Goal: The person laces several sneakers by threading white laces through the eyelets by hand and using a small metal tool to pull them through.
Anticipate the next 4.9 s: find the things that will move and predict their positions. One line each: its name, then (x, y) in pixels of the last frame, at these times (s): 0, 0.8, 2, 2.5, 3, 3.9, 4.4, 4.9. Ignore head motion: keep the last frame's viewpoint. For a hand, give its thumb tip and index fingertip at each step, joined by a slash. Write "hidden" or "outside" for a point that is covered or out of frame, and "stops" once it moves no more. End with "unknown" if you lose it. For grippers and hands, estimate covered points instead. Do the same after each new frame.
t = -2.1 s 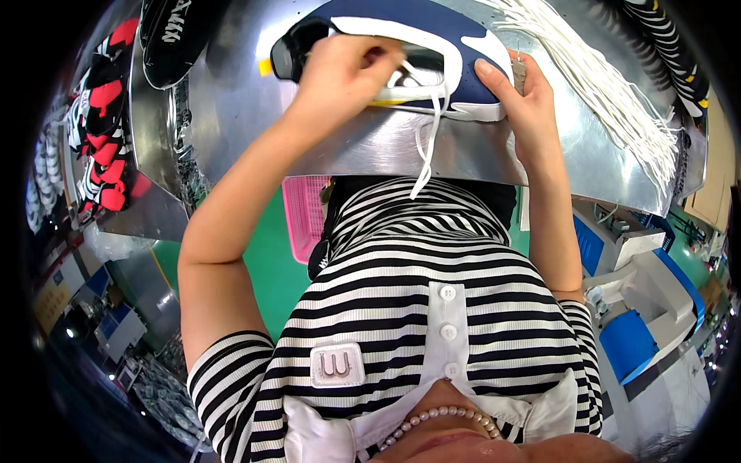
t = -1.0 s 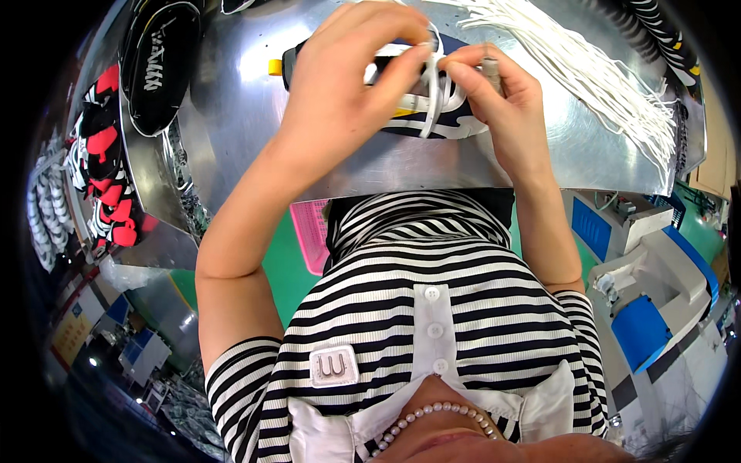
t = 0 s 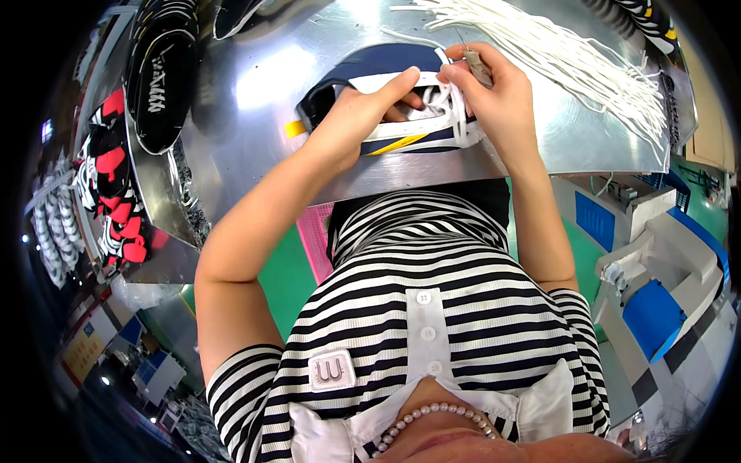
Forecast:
navy and white sneaker upper: (391, 98) (402, 92) (378, 100) (379, 100) (383, 100) (379, 110) (379, 117) (360, 123)
white shoelace: (452, 98) (441, 109) (414, 98) (420, 105) (416, 93) (420, 115) (413, 117) (397, 115)
small metal lacing hook tool: (477, 67) (482, 114) (427, 42) (444, 44) (451, 147) (490, 120) (465, 48) (412, 86)
left hand: (417, 72)/(420, 101) (418, 98)/(414, 90) (368, 121)/(389, 111) (400, 148)/(398, 143) (399, 125)/(385, 112) (400, 148)/(387, 135) (402, 161)/(388, 145) (383, 115)/(357, 93)
right hand: (447, 69)/(449, 61) (451, 107)/(462, 97) (431, 52)/(430, 38) (443, 48)/(444, 33) (451, 163)/(449, 141) (458, 128)/(462, 117) (435, 64)/(417, 44) (386, 99)/(382, 90)

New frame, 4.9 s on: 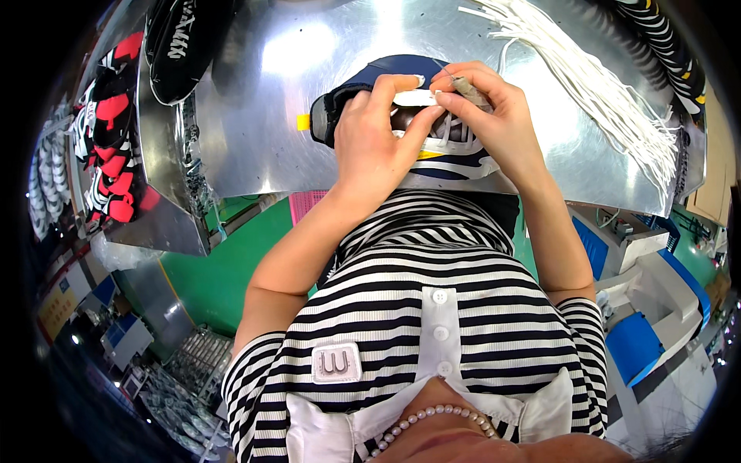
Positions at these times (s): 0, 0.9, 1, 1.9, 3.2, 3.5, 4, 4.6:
navy and white sneaker upper: (411, 116) (407, 97) (438, 117) (381, 67) (426, 79) (422, 83) (420, 87) (408, 92)
white shoelace: (446, 116) hidden hidden (429, 68) (460, 79) (463, 82) (461, 82) (443, 130)
small metal lacing hook tool: (469, 91) hidden hidden hidden (498, 80) (493, 119) (468, 124) (443, 107)
left hand: (430, 112)/(408, 84) (425, 132)/(433, 108) (435, 142)/(445, 114) (417, 91)/(411, 78) (448, 110)/(427, 90) (451, 110)/(426, 91) (452, 120)/(434, 106) (421, 133)/(430, 129)
right hand: (441, 98)/(437, 88) (433, 123)/(435, 93) (467, 138)/(467, 123) (492, 234)/(475, 220) (472, 73)/(479, 54) (490, 114)/(501, 107) (464, 125)/(479, 126) (458, 120)/(448, 96)

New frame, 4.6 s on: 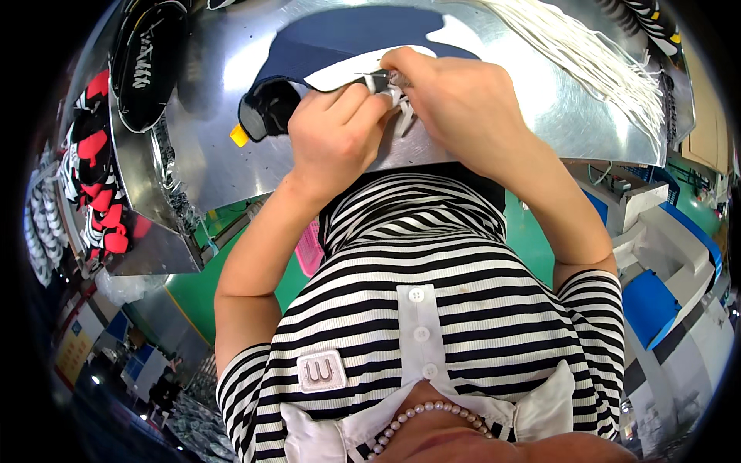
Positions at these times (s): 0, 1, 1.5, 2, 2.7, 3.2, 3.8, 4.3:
navy and white sneaker upper: (359, 72) (352, 76) (338, 71) (346, 75) (359, 72) (361, 63) (364, 66) (355, 70)
white shoelace: (399, 102) (381, 71) (373, 65) (382, 86) (394, 82) (387, 71) (390, 83) (373, 65)
small metal lacing hook tool: (394, 79) (435, 39) (412, 46) (425, 49) (443, 53) (431, 86) (430, 114) (424, 83)
left hand: (381, 111)/(387, 104) (367, 72)/(329, 38) (379, 72)/(352, 49) (373, 81)/(357, 56) (378, 89)/(354, 48) (381, 66)/(367, 42) (365, 108)/(355, 81) (381, 104)/(363, 80)
right hand: (413, 89)/(397, 67) (398, 55)/(394, 51) (389, 51)/(392, 41) (394, 75)/(406, 68) (422, 56)/(421, 37) (406, 98)/(391, 82) (403, 117)/(405, 114) (387, 79)/(391, 73)

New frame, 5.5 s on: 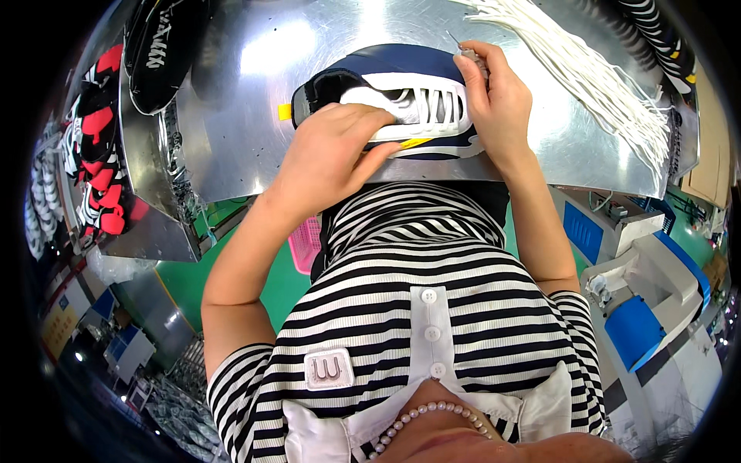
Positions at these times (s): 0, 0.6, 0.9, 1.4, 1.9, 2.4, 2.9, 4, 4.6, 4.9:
navy and white sneaker upper: (394, 102) (187, 95) (155, 70) (172, 42) stops
white shoelace: (431, 106) (189, 62) (147, 68) (162, 43) stops
small metal lacing hook tool: (471, 60) (476, 31) outside outside hidden (507, 7) (451, 51) (450, 116) (447, 109) (471, 92)
navy and white sneaker upper: hidden outside outside outside (352, 58) (369, 78) (355, 78) (381, 90) (373, 108) (374, 132)
white shoelace: hidden hidden hidden hidden (563, 40) (463, 131) (431, 117) (443, 129) (447, 130) (353, 101)
left hand: (381, 148)/(383, 121) (204, 108)/(194, 86) (206, 12)/(182, 6) outside (290, 81)/(305, 63) (321, 110)/(305, 91) (392, 48)/(404, 73) (413, 94)/(423, 91) (418, 110)/(419, 98) (419, 127)/(424, 117)
right hand: (456, 61)/(464, 50) (454, 27)/(452, 20) outside outside unknown

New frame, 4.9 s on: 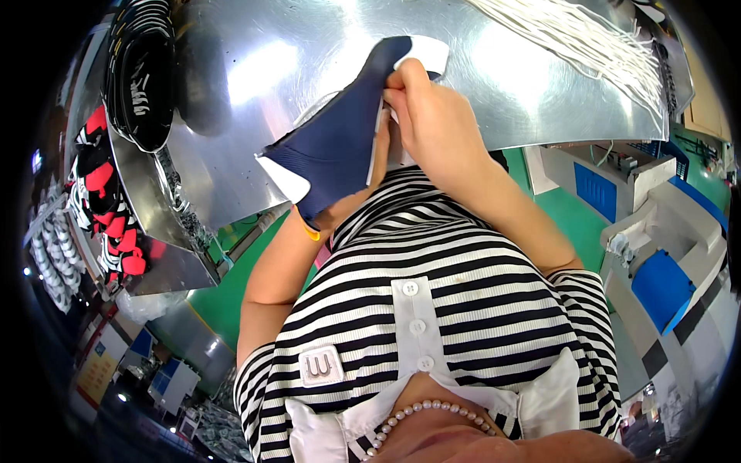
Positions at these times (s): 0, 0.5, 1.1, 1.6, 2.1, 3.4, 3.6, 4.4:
small metal lacing hook tool: (420, 70) (453, 33) (420, 40) (417, 68) (507, 171) (431, 97) (431, 98) (375, 86)
navy and white sneaker upper: (345, 133) (332, 92) (304, 80) (282, 57) (204, 55) (320, 88) (322, 87) (318, 96)
white shoelace: (310, 110) (391, 119) (360, 77) (334, 54) (402, 58) (389, 89) (389, 90) (367, 44)
left hand: (380, 118)/(384, 107) (350, 98)/(346, 77) (346, 108)/(331, 85) (329, 87)/(319, 65) (250, 54)/(233, 36) (358, 81)/(346, 81) (358, 81)/(346, 82) (353, 101)/(354, 79)
right hand: (390, 98)/(398, 91) (398, 52)/(416, 23) (389, 43)/(394, 37) (373, 81)/(374, 79) (483, 177)/(486, 171) (396, 89)/(405, 83) (395, 95)/(405, 88) (374, 91)/(386, 84)

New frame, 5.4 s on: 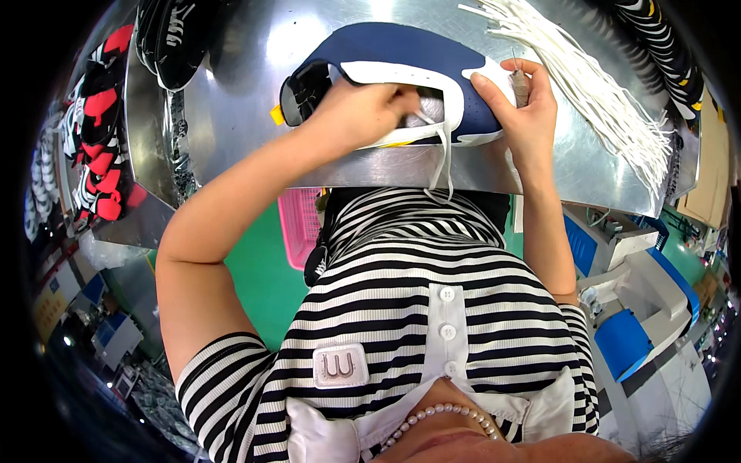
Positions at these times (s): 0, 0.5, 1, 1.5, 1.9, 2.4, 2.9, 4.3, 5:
small metal lacing hook tool: (520, 84) (530, 85) (534, 83) (506, 96) (497, 88) (483, 104) (479, 103) (484, 67) (467, 56)
navy and white sneaker upper: (399, 87) (411, 84) (427, 80) (441, 83) (421, 104) (422, 98) (418, 100) (426, 96) (406, 106)
white shoelace: (442, 156) (442, 160) (389, 76) (486, 95) (471, 114) (466, 128) (463, 137) (477, 126) (315, 112)
left hand: (416, 105)/(412, 97) (386, 92)/(383, 89) (291, 74)/(297, 66) (469, 73)/(476, 63) (446, 68)/(440, 97) (447, 94)/(440, 89) (455, 101)/(449, 94) (446, 102)/(437, 103) (147, 266)/(138, 237)
right hand: (472, 79)/(503, 68) (482, 80)/(507, 67) (507, 81)/(528, 70) (478, 95)/(476, 84) (468, 87)/(476, 69) (459, 107)/(476, 81) (454, 106)/(473, 82) (479, 76)/(482, 66) (461, 62)/(470, 56)

